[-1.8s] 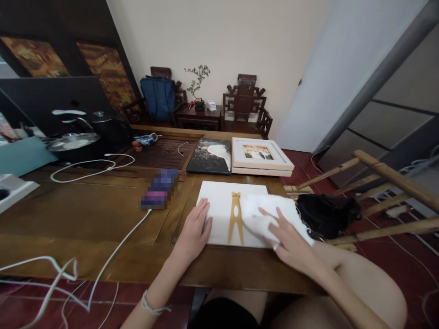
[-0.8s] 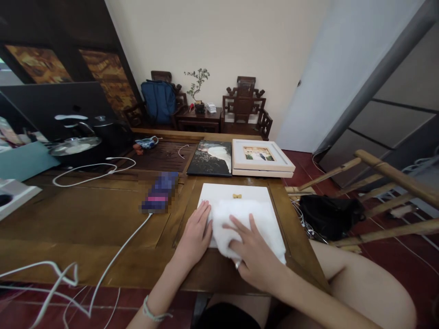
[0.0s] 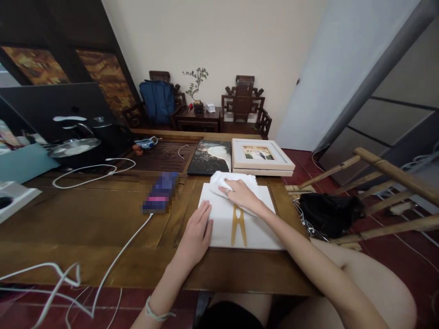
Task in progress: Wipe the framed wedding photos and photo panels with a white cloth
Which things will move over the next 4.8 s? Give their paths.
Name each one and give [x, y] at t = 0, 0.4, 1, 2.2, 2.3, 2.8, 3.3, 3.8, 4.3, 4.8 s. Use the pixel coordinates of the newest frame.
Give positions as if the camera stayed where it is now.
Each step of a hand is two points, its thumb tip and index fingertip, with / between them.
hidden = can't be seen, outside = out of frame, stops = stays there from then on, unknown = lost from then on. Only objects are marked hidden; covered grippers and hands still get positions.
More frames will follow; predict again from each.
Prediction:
white cloth: [233, 186] [275, 210] [269, 201] [257, 195] [249, 204] [246, 208] [246, 238] [247, 201] [248, 238] [227, 230]
left hand: [211, 221]/[214, 205] [211, 221]/[215, 205] [211, 221]/[214, 205] [212, 221]/[215, 205] [211, 222]/[215, 205] [211, 222]/[215, 205] [208, 222]/[214, 205] [210, 221]/[215, 205] [209, 221]/[214, 205] [189, 209]/[197, 199]
right hand: [222, 187]/[224, 192] [271, 223]/[266, 224] [265, 209]/[266, 213] [245, 203]/[242, 204] [243, 226]/[232, 220] [249, 230]/[230, 223] [246, 269]/[222, 261] [247, 223]/[230, 216] [251, 266]/[227, 260] [223, 262]/[209, 263]

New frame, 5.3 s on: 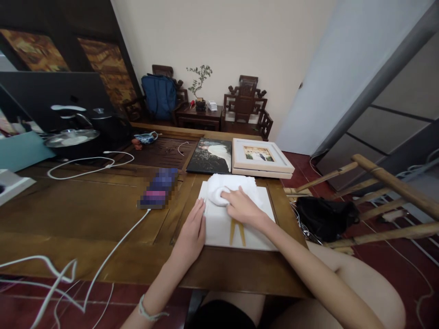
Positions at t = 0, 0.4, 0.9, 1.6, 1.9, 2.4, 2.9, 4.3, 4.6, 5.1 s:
white cloth: [233, 192] [233, 186] [276, 233] [264, 189] [272, 221] [268, 204] [272, 220] [244, 197] [243, 217] [243, 207]
right hand: [232, 207]/[220, 205] [237, 193]/[228, 196] [287, 266]/[259, 250] [267, 204]/[258, 204] [277, 249]/[258, 239] [276, 222]/[266, 224] [280, 246]/[261, 243] [244, 217]/[228, 212] [234, 241]/[221, 236] [236, 230]/[223, 223]

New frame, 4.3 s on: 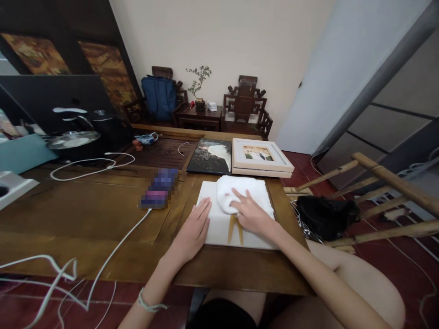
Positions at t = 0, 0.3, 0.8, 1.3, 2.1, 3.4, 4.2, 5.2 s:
white cloth: [244, 196] [243, 216] [243, 206] [224, 238] [229, 184] [265, 184] [273, 218] [248, 240]
left hand: [209, 219]/[216, 202] [209, 219]/[214, 202] [209, 219]/[215, 203] [189, 204]/[195, 192] [209, 220]/[214, 204] stops
right hand: [244, 216]/[228, 211] [234, 240]/[221, 235] [236, 229]/[223, 222] [216, 271]/[208, 268] [228, 193]/[218, 195] [269, 197]/[261, 201] [283, 242]/[263, 239] [248, 275]/[228, 270]

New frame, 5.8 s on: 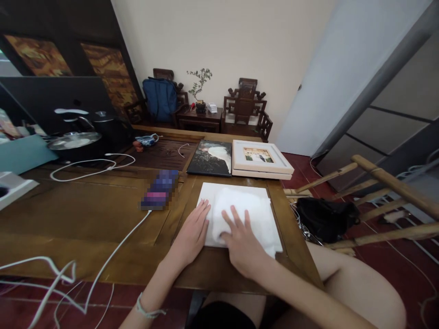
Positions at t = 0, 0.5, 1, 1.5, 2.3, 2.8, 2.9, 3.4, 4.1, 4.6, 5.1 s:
white cloth: [244, 219] [242, 207] [240, 246] [242, 195] [235, 199] [247, 188] [249, 186] [275, 250] [265, 208] [266, 212] [266, 202]
right hand: [229, 243]/[220, 239] [231, 227]/[220, 221] [217, 277]/[216, 275] [231, 215]/[221, 209] [230, 217]/[218, 214] unknown

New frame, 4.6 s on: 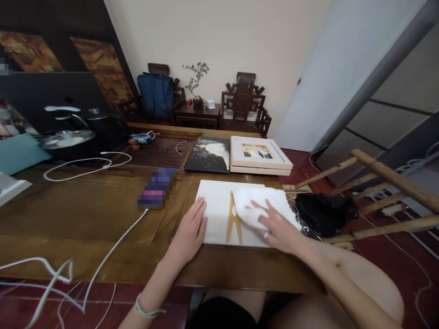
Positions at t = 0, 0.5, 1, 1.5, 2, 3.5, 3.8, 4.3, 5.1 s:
white cloth: [265, 208] [265, 199] [271, 225] [239, 209] [241, 200] [236, 246] [234, 199] [229, 184] [274, 226]
right hand: [259, 228]/[253, 228] [255, 211]/[251, 211] [265, 242]/[265, 248] [224, 233]/[218, 229] [227, 214]/[222, 212] [215, 286]/[209, 277] [222, 212]/[222, 213] [218, 181]/[220, 189] [268, 245]/[265, 248]

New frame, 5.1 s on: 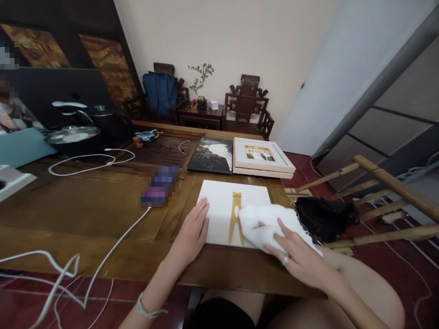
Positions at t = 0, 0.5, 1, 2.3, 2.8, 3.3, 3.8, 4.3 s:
white cloth: [275, 228] [265, 193] [275, 231] [266, 196] [273, 225] [262, 195] [250, 246] [244, 189]
right hand: [269, 247]/[266, 250] [257, 198]/[258, 207] [270, 244]/[268, 252] [257, 197]/[259, 205] [263, 238]/[263, 244] [253, 209]/[244, 202] [241, 278]/[225, 274] [237, 204]/[223, 199]

